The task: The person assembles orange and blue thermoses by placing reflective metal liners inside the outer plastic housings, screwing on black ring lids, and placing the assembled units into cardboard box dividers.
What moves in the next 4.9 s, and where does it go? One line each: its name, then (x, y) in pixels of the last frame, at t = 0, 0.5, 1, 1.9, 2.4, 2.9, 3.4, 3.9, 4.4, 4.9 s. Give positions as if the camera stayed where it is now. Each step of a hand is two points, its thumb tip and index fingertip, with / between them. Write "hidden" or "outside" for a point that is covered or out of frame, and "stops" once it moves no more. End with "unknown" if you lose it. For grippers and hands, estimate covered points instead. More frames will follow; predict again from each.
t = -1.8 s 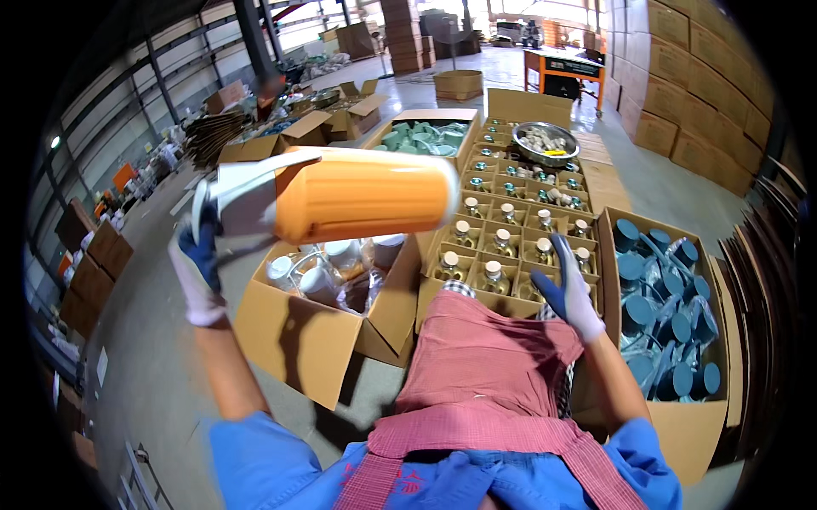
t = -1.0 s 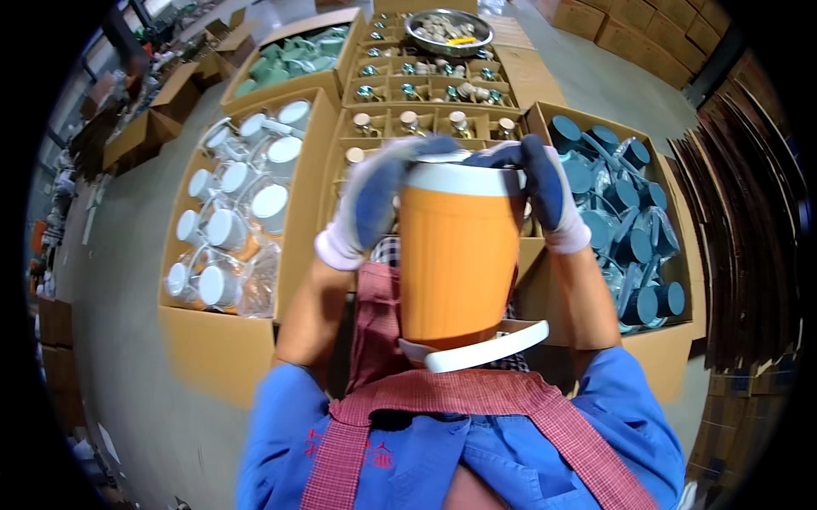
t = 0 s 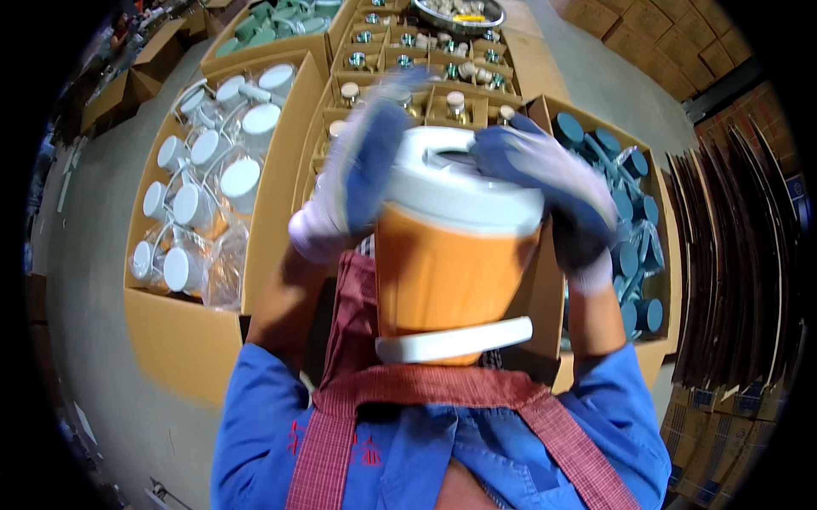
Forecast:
orange thermos housing: (451, 280) (456, 263) (456, 263) (456, 263) (456, 263) (453, 283) (458, 289) (445, 290) (425, 302) (445, 373)
white ring lid with black center: (460, 181) (469, 97) (481, 157) (485, 161) (480, 71) (476, 187) (480, 192) (460, 168) (439, 176) (571, 305)
reflective thermos liner: hidden hidden (333, 174) (456, 209) (454, 213) hidden hidden hidden hidden hidden
left hand: (410, 137)/(423, 83) (422, 64)/(438, 37) (332, 142)/(325, 109) (453, 203)/(489, 160) (413, 43)/(432, 38) (454, 225)/(465, 158) (419, 179)/(424, 173) (363, 136)/(369, 119) (355, 151)/(384, 140) (552, 295)/(532, 279)
right hand: (555, 170)/(511, 144) (566, 86)/(526, 77) (525, 149)/(528, 141) (504, 137)/(501, 130) (587, 82)/(520, 81) (533, 119)/(495, 144) (555, 167)/(535, 188) (572, 169)/(519, 124) (590, 152)/(510, 135) (549, 221)/(521, 196)

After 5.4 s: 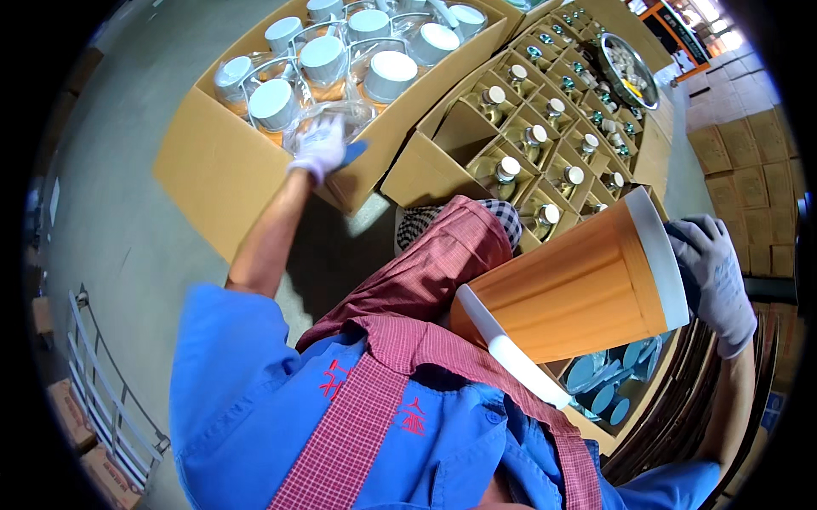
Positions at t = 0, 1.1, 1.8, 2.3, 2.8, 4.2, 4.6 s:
orange thermos housing: (562, 287) (531, 249) (618, 337) (617, 442) (613, 440) (574, 380) (574, 380)
white ring lid with black center: (657, 258) (628, 196) hidden hidden hidden hidden hidden
clear plastic bag: (329, 127) (553, 195) (661, 289) (624, 442) (618, 445) (584, 387) (571, 388)
light blue thermos housing: hidden hidden hidden (553, 374) (622, 398) (652, 233) (553, 157)
dark teal ring lid: hidden hidden hidden hidden hidden (678, 342) (637, 277)
clear plastic bag: hidden hidden hidden (547, 373) (619, 403) (658, 248) (639, 314)
left hand: (368, 128)/(347, 119) (439, 276)/(457, 263) (610, 305)/(619, 305) (594, 365)/(602, 363) (655, 391)/(662, 393) (624, 149)/(623, 136) (402, 25)/(416, 16)
right hand: (676, 267)/(667, 235) (478, 401)/(476, 377) (594, 431)/(580, 424) (578, 488)/(569, 488) outside/(559, 509) (624, 415)/(621, 401) (656, 368)/(658, 350)

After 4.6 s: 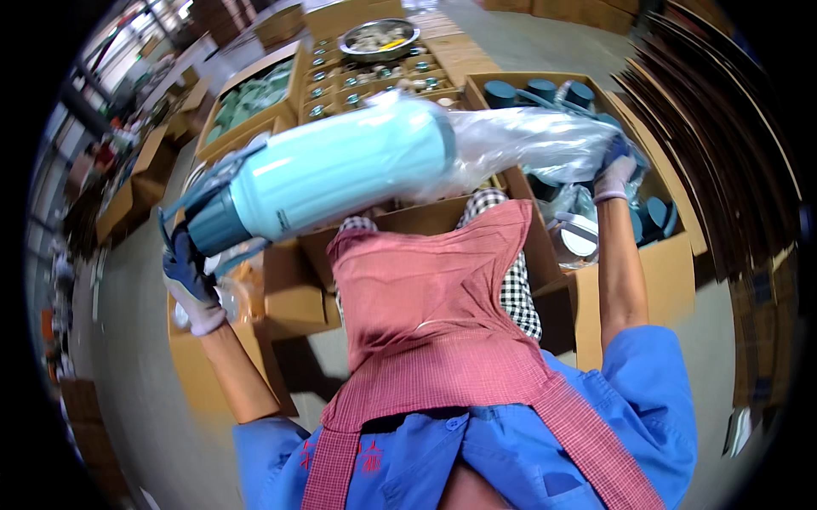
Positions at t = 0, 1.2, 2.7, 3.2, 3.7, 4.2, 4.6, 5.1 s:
light blue thermos housing: (325, 172) (413, 200) (396, 179) (383, 222) (386, 193) (392, 198) (389, 199) (390, 210)
dark teal ring lid: (440, 140) (356, 137) (440, 141) (442, 124) (449, 149) (374, 123) (372, 125) (363, 133)
reflective thermos liner: (361, 204) (361, 204) (331, 114) (345, 116) (379, 164) hidden hidden hidden
clear plastic bag: (523, 143) (491, 243) stops
left hand: (184, 231)/(189, 217) (382, 139)/(381, 101) (333, 94)/(324, 61) (311, 92)/(324, 57) (346, 99)/(362, 83) (347, 139)/(353, 102) (332, 129)/(348, 108) (310, 128)/(328, 119)
right hand: (596, 144)/(577, 134) (425, 88)/(401, 105) (439, 111)/(428, 119) (395, 133)/(393, 98) (444, 158)/(441, 142) (432, 67)/(399, 80) (428, 83)/(405, 90) (409, 105)/(387, 95)

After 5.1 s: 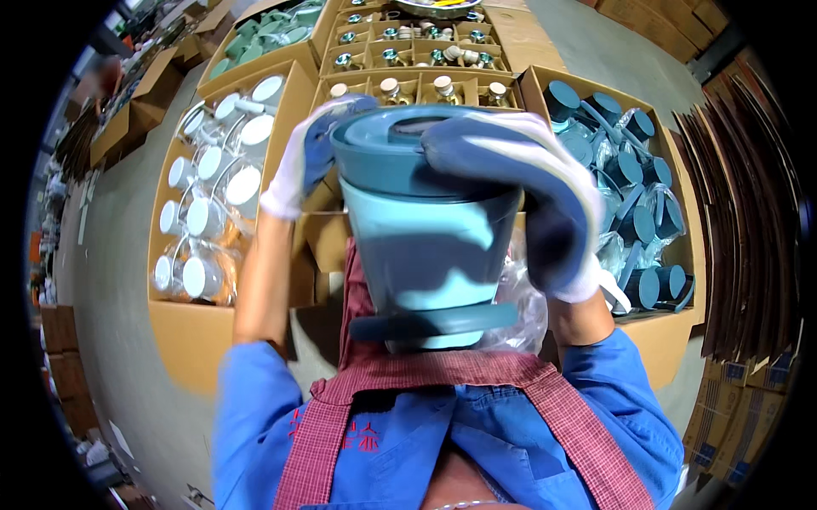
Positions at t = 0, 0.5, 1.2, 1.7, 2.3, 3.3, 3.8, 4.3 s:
light blue thermos housing: (430, 261) (431, 261) (438, 265) (498, 299) (456, 382) (388, 301) (445, 263) (445, 263)
dark teal ring lid: (419, 149) (421, 139) (449, 141) (584, 240) (509, 309) (325, 208) (450, 164) (450, 164)
clear plastic bag: (521, 300) (521, 300) (521, 300) (521, 300) (521, 300) (494, 319) (648, 144) (445, 65)
left hand: (340, 112)/(367, 100) (353, 104)/(389, 92) (403, 142)/(416, 121) (578, 437)/(577, 426) (466, 450)/(471, 371) (189, 232)/(266, 224) outside/(462, 17) (344, 66)/(357, 54)
right hand: (510, 151)/(477, 115) (595, 92)/(475, 92) (508, 83)/(462, 102) (624, 343)/(617, 282) (558, 348)/(570, 309) (531, 253)/(529, 231) unknown

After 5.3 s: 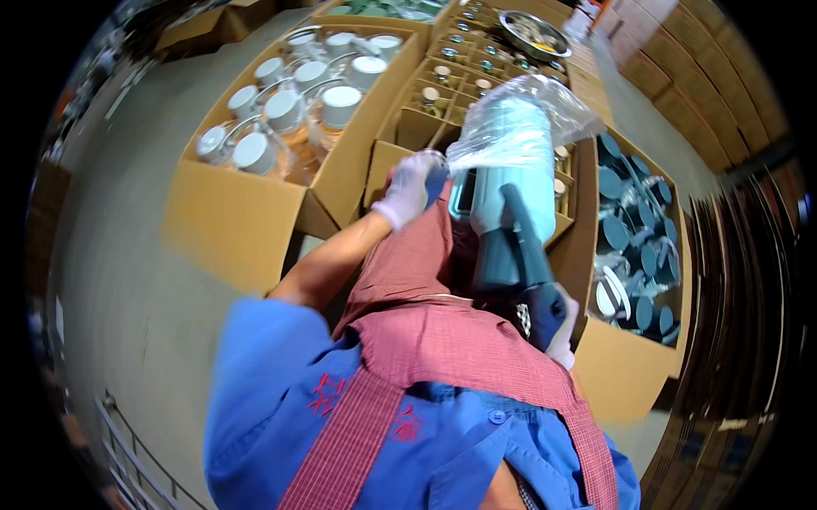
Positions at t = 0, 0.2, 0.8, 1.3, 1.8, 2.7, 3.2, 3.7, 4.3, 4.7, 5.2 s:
light blue thermos housing: (513, 185) (547, 182) (588, 214) (397, 169) (291, 156) (308, 153) stops
clear plastic bag: (521, 121) (537, 131) (599, 157) (396, 87) (331, 170) (294, 140) stops
orange thermos housing: (214, 144) (214, 144) (214, 144) (214, 144) (214, 144) (214, 144) (213, 79) (320, 92) (499, 191) (515, 162) (525, 156)
white ring lid with black center: hidden hidden hidden hidden hidden hidden hidden (435, 70) (515, 104) (531, 104) (544, 92)
clear plastic bag: hidden hidden hidden hidden hidden (225, 151) (261, 75) (489, 124) (542, 285) stops
left hand: (455, 183)/(452, 177) (460, 187)/(467, 180) (509, 147)/(510, 146) (286, 154)/(298, 148) (306, 240)/(275, 219) (269, 144)/(259, 137) (99, 67)/(109, 57) (170, 152)/(182, 155) (449, 124)/(467, 124) (535, 72)/(539, 66) (540, 67)/(545, 48)
right hand: (537, 299)/(541, 290) (607, 281)/(591, 287) (648, 337)/(625, 351) (613, 227)/(585, 245) (487, 91)/(479, 141) (362, 127)/(351, 144) (459, 133)/(443, 139) (523, 157)/(520, 146) (552, 96)/(543, 94) (571, 107)/(556, 109) (585, 93)/(565, 86)

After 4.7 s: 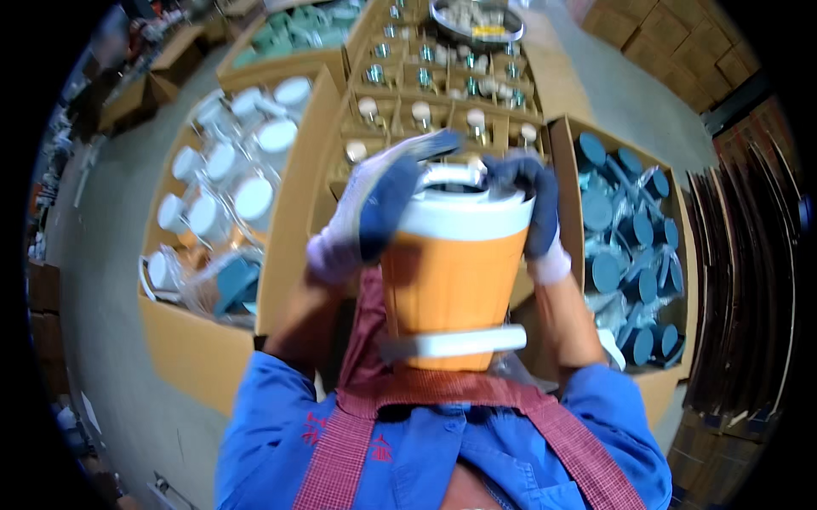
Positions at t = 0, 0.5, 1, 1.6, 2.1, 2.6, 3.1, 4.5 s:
orange thermos housing: (449, 291) (460, 297) (465, 299) (462, 280) (462, 280) (462, 280) (462, 280) (427, 311)
white ring lid with black center: (457, 204) (471, 200) (478, 199) (482, 166) (497, 162) (537, 153) (485, 84) (451, 222)
reflective thermos liner: (356, 156) (356, 156) (356, 156) (359, 160) (504, 91) (478, 243) (449, 252) hidden
left hand: (443, 187)/(458, 137) (442, 205)/(455, 122) (468, 223)/(493, 155) (363, 150)/(356, 125) (450, 118)/(501, 3) (454, 238)/(526, 192) (443, 72)/(448, 61) (379, 146)/(444, 182)
right hand: (527, 168)/(504, 175) (548, 165)/(512, 143) (540, 172)/(520, 142) (536, 161)/(527, 161) (572, 85)/(524, 57) (552, 125)/(524, 114) (499, 106)/(511, 73) (490, 276)/(493, 232)

